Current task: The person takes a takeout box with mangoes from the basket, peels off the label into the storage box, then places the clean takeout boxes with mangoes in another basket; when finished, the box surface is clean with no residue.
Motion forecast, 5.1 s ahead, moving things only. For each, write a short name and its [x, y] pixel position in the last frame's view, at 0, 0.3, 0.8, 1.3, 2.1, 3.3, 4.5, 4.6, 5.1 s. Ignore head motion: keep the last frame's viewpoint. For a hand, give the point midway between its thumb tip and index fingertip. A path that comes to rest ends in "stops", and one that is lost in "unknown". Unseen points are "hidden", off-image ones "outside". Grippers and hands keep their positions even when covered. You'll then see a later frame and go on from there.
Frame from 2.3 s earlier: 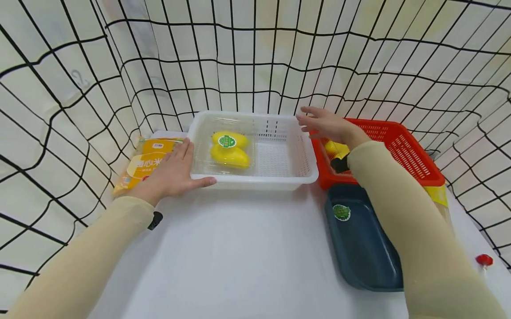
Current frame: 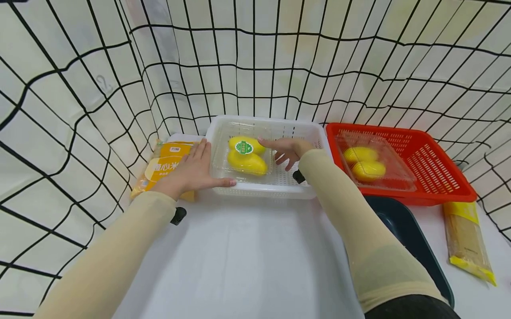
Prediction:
clear takeout box with two mangoes: [247, 153] [247, 153] [246, 152] [246, 145] [269, 127] [277, 254] [270, 256] stops
round green label sticker: [244, 148] [244, 148] [243, 147] [242, 140] [266, 119] [272, 246] stops
right hand: [256, 145] [255, 145] [254, 145] [251, 134] [276, 114] [280, 226] [282, 236] stops

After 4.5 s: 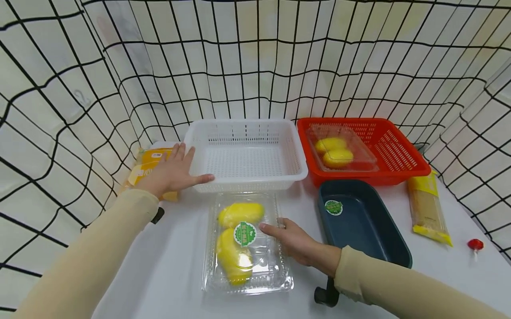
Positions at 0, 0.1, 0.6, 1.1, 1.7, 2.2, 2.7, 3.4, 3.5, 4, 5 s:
round green label sticker: [245, 234] [245, 234] [245, 234] [246, 233] [250, 233] stops
left hand: [194, 161] [196, 162] [221, 204] [235, 211] [229, 218] [229, 224] [231, 233] [232, 233] unknown
right hand: [258, 224] [258, 224] [257, 224] [258, 222] [262, 223] [257, 239] [259, 237] [263, 232] [265, 232] [268, 231] [238, 234]

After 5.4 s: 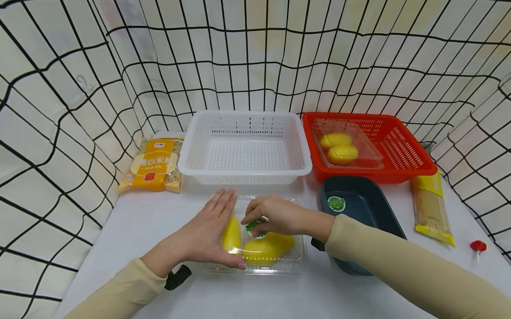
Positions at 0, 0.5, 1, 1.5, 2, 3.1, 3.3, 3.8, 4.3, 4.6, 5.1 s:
round green label sticker: [257, 228] [257, 228] [257, 228] [256, 228] [258, 227] [261, 232] [262, 231] [273, 228] [293, 220] [307, 214] [322, 211]
right hand: [238, 230] [239, 232] [240, 233] [239, 231] [240, 232] [246, 228] [251, 226] [266, 223] [289, 214] [303, 209] [322, 204]

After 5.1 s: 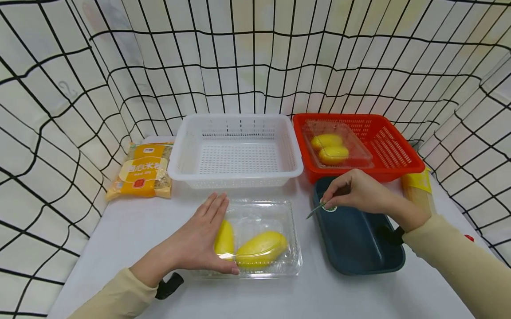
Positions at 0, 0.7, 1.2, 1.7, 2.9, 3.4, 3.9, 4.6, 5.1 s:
round green label sticker: [314, 212] [335, 205] [336, 219] [335, 223] stops
right hand: [314, 205] [330, 200] [329, 213] [331, 219] [332, 224] [333, 219] [318, 200] [260, 226] [259, 229]

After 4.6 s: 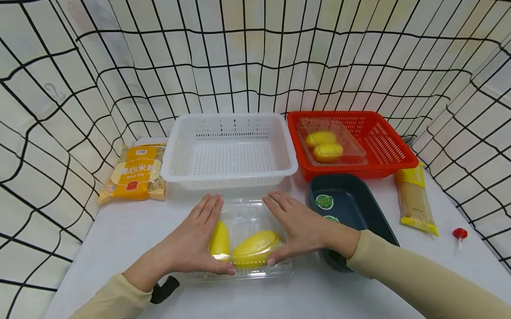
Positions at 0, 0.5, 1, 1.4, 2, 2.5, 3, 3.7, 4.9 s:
clear takeout box with two mangoes: [243, 238] [244, 239] [244, 240] [243, 239] [246, 238] [247, 240] [250, 241] [251, 240] [257, 236]
left hand: [220, 231] [220, 232] [213, 235] [211, 230] [214, 222] [216, 219] [209, 221] [222, 227] [232, 226]
right hand: [255, 226] [253, 229] [254, 229] [254, 230] [259, 228] [252, 214] [257, 219] [258, 221] [261, 226]

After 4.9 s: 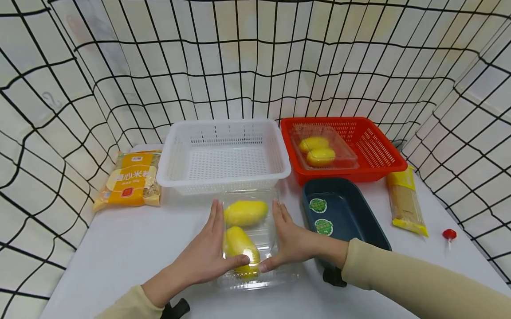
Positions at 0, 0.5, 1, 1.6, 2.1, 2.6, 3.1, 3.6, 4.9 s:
clear takeout box with two mangoes: [252, 238] [250, 238] [250, 238] [248, 237] [249, 237] [252, 235] [259, 234] [262, 234] [332, 150]
left hand: [227, 229] [227, 228] [226, 227] [223, 226] [221, 225] [218, 219] [184, 169] [174, 164] [175, 164]
right hand: [256, 229] [254, 224] [254, 215] [258, 215] [254, 219] [260, 220] [269, 219] [266, 221] [343, 139]

